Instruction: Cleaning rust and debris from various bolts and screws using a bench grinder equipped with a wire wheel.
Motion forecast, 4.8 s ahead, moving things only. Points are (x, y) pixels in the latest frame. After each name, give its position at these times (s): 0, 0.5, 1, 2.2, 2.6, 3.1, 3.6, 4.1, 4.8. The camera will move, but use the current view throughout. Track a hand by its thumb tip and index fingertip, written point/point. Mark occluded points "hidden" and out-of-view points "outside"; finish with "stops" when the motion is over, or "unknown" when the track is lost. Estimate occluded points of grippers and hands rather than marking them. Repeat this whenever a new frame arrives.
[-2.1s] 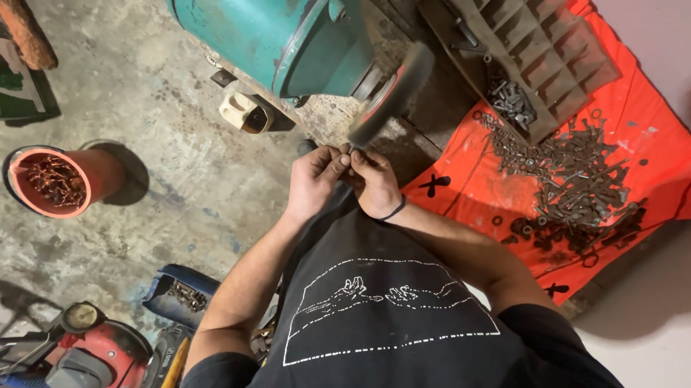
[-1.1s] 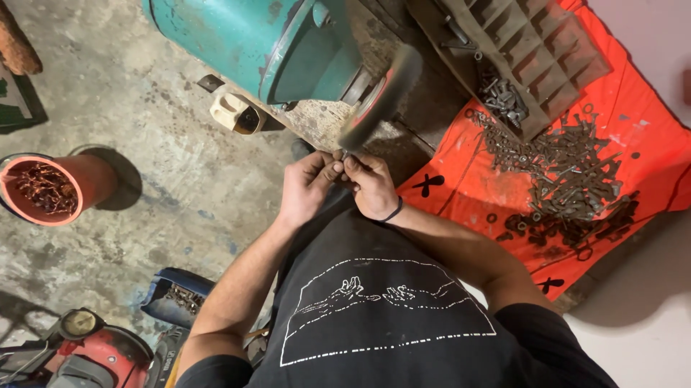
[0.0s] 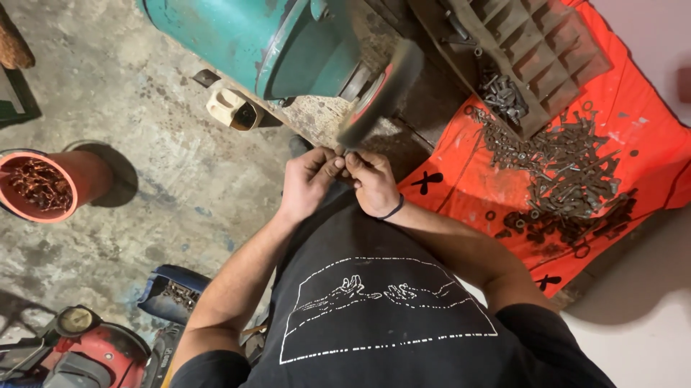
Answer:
small metal bolt: (344, 154) (356, 180) (347, 163) (350, 139) (351, 140) (353, 139) (354, 143) (354, 141) (348, 140)
left hand: (340, 159)/(340, 168) (345, 176)/(347, 171) (344, 172)/(346, 154) (344, 147)/(346, 142) (348, 145)/(349, 143) (349, 145)/(347, 153) (348, 147)/(347, 151) (349, 147)/(347, 140) (344, 145)/(340, 143)
right hand: (352, 155)/(341, 153) (354, 180)/(350, 177) (355, 166)/(358, 157) (359, 144)/(355, 149) (362, 142)/(356, 150) (366, 141)/(359, 154) (367, 139)/(360, 155) (367, 137)/(360, 152) (363, 139)/(366, 158)

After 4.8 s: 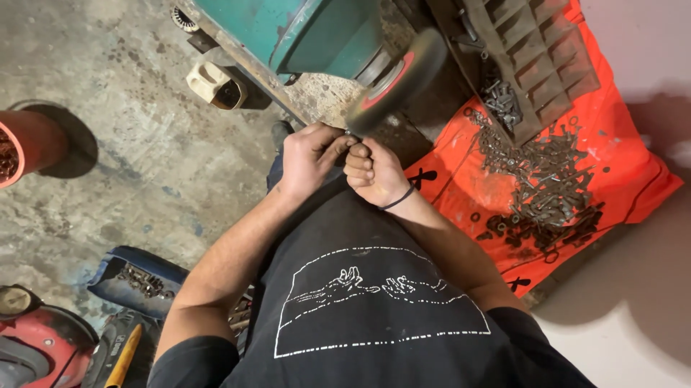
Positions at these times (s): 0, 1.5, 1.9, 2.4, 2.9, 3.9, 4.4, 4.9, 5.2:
small metal bolt: (352, 135) (343, 162) (353, 167) (357, 165) (355, 153) (357, 144) (370, 148) (363, 146) (361, 142)
left hand: (349, 139)/(346, 136) (332, 158)/(338, 158) (343, 167)/(346, 175) (348, 172)/(353, 169) (344, 158)/(341, 145) (348, 143)/(348, 144) (359, 147)/(357, 148) (351, 147)/(352, 146) (345, 144)/(348, 143)
right hand: (365, 136)/(367, 155) (343, 178)/(352, 155) (340, 179)/(347, 152) (357, 165)/(364, 143) (361, 164)/(356, 159) (361, 152)/(355, 158) (373, 154)/(364, 156) (365, 152)/(358, 156) (364, 149)/(361, 158)

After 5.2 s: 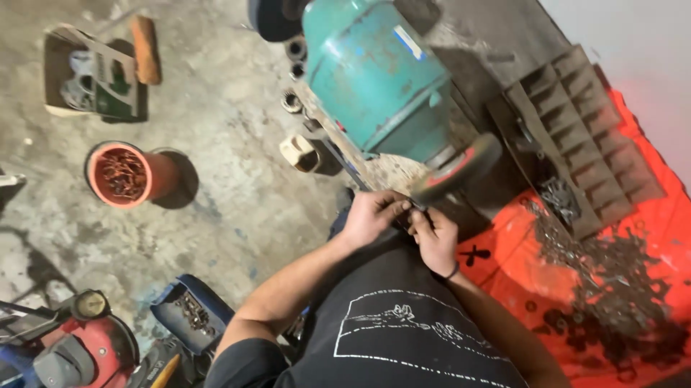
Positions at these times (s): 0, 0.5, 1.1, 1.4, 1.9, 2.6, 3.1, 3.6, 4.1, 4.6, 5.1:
right hand: (417, 213)/(413, 220) (415, 208)/(409, 213) (425, 207)/(421, 213) (421, 207)/(420, 210) (419, 207)/(422, 204) (417, 210)/(414, 212) (418, 208)/(412, 214) (421, 209)/(419, 210) (418, 212)/(423, 206) (418, 209)/(415, 214) (420, 209)/(417, 215)

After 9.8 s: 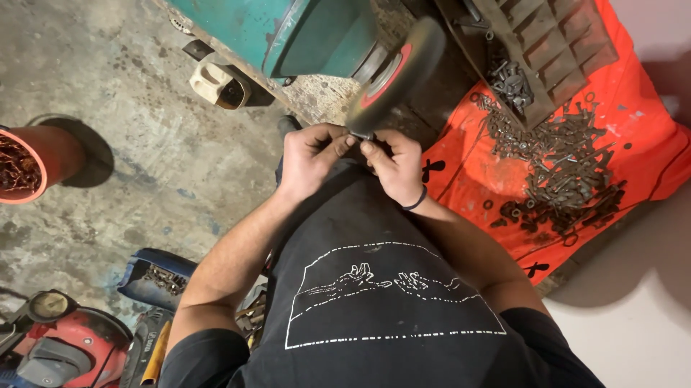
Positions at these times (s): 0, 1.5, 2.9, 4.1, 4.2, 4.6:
small metal bolt: (363, 136) (351, 138) (360, 155) (367, 142) stops
left hand: (349, 139)/(347, 138) (350, 145)/(348, 138) (359, 164)/(360, 165) (362, 145)/(364, 152) (361, 143)/(363, 150) (359, 143)/(359, 146)
right hand: (365, 144)/(366, 143) (352, 147)/(343, 149) (368, 157)/(370, 146) (380, 131)/(372, 130) stops

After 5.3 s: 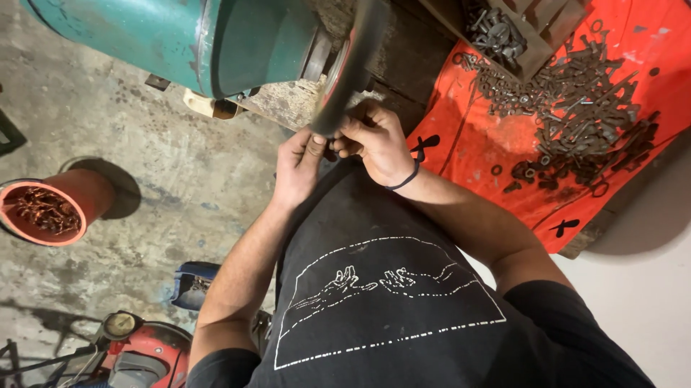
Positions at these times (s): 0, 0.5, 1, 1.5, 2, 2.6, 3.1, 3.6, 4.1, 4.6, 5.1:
small metal bolt: (328, 137) (329, 137) (338, 134) stops
left hand: (324, 137)/(334, 136) (330, 144)/(328, 135) (333, 137)/(331, 139) (337, 139)/(342, 145) (336, 147)/(339, 147) (339, 141)/(336, 142) (339, 140)/(343, 149) (334, 150)/(325, 148) (338, 139)/(333, 138) (338, 139)/(346, 143) (341, 146)/(336, 147)
right hand: (346, 119)/(348, 123) (346, 123)/(348, 127) (348, 122)/(353, 118) (346, 120)/(351, 123) (350, 124)/(355, 127) (350, 126)/(355, 120) (346, 124)/(353, 121) (347, 136)/(346, 127) (349, 126)/(348, 113) (347, 124)/(349, 118) (348, 129)/(345, 120)

